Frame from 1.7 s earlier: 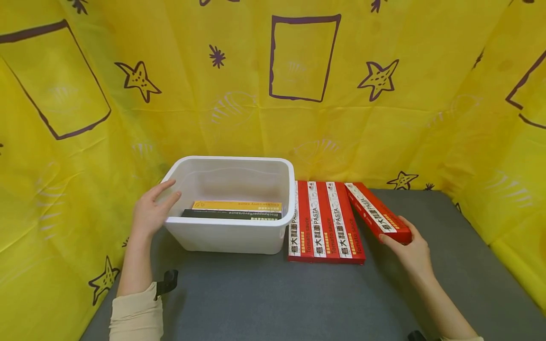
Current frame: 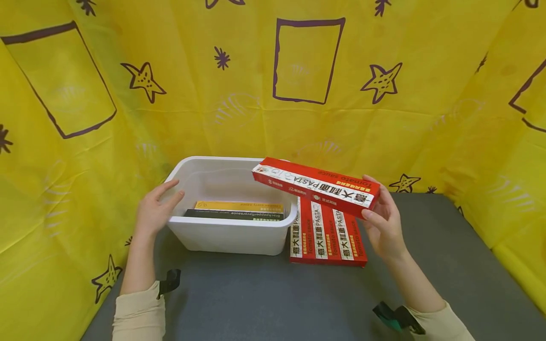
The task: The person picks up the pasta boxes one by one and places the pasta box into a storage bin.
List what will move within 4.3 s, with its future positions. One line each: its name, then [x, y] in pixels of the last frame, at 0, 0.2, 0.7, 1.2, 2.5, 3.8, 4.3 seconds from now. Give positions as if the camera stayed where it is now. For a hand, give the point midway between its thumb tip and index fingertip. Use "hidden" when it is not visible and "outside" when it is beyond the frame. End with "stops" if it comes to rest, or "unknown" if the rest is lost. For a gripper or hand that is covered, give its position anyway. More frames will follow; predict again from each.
red pasta box: [316, 187] [302, 192] [285, 193] [271, 195] [240, 201] stops
right hand: [363, 191] [347, 191] [323, 189] [308, 190] [288, 191] [334, 218] [347, 228]

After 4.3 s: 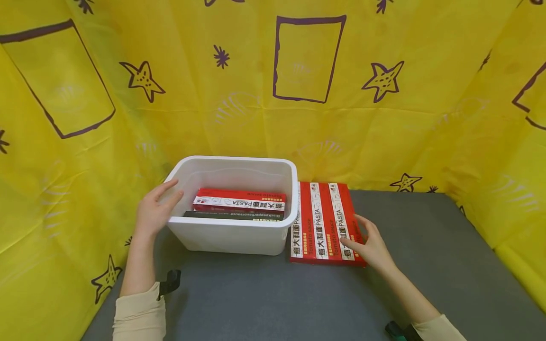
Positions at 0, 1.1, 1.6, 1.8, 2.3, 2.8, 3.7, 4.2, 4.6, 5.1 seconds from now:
red pasta box: [346, 221] [345, 218] [345, 218] [346, 217] [348, 217] [348, 217] [363, 211] [371, 209] [371, 199] [354, 185]
right hand: [347, 228] [346, 243] [347, 243] [350, 243] [352, 244] [352, 245] [378, 223] [394, 214] [405, 206] [405, 199]

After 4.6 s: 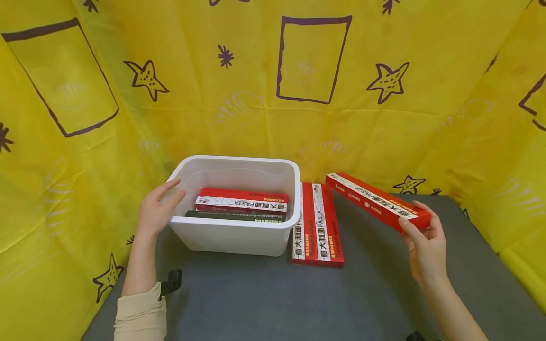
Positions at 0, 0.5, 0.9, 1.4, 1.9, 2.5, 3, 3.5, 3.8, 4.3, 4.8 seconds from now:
red pasta box: [376, 202] [359, 187] [326, 194] [293, 205] [284, 202] [275, 202] [255, 203] [236, 213] stops
right hand: [409, 209] [410, 202] [378, 204] [342, 203] [336, 194] [322, 190] [302, 195] [291, 205] [298, 206] [309, 214] [320, 225]

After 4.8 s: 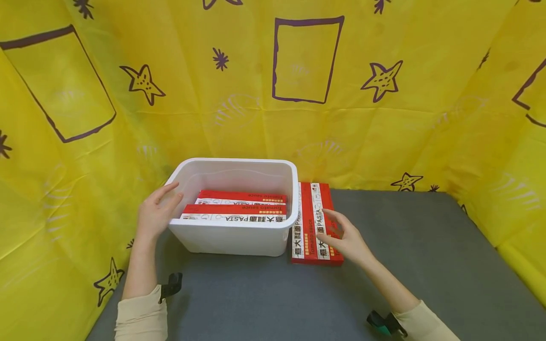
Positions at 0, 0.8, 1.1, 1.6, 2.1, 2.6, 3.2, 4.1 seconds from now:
red pasta box: [325, 222] [326, 219] [326, 219] [325, 219] [325, 219] [327, 219] [327, 220] [344, 215]
right hand: [318, 224] [328, 237] [324, 240] [317, 245] [320, 244] [325, 244] [327, 244] [358, 226]

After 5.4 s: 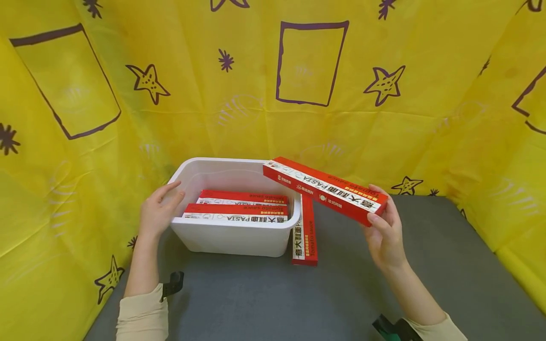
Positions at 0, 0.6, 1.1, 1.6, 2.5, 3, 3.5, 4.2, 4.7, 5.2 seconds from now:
red pasta box: [324, 189] [294, 196] [281, 194] [268, 189] [241, 194] stops
right hand: [370, 198] [328, 196] [318, 190] [307, 185] [295, 194] [306, 205] [313, 221] [306, 243] [299, 246] [298, 246]

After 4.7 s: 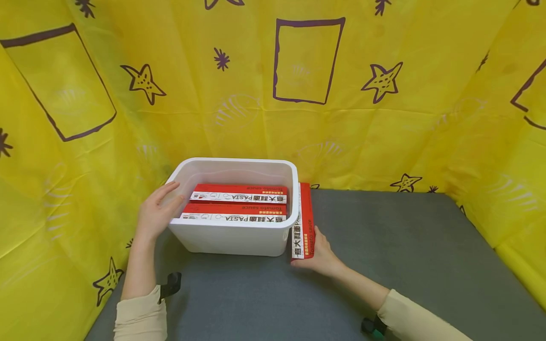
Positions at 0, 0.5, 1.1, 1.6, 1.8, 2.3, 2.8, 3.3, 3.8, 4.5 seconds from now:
red pasta box: [304, 221] [304, 220] [304, 220] [305, 221] [309, 220] [317, 216] [323, 213] [330, 210] [341, 202] [336, 183]
right hand: [298, 245] [297, 245] [295, 246] [302, 245] [309, 242] [321, 232] [330, 225] [344, 216] [365, 205] [378, 193]

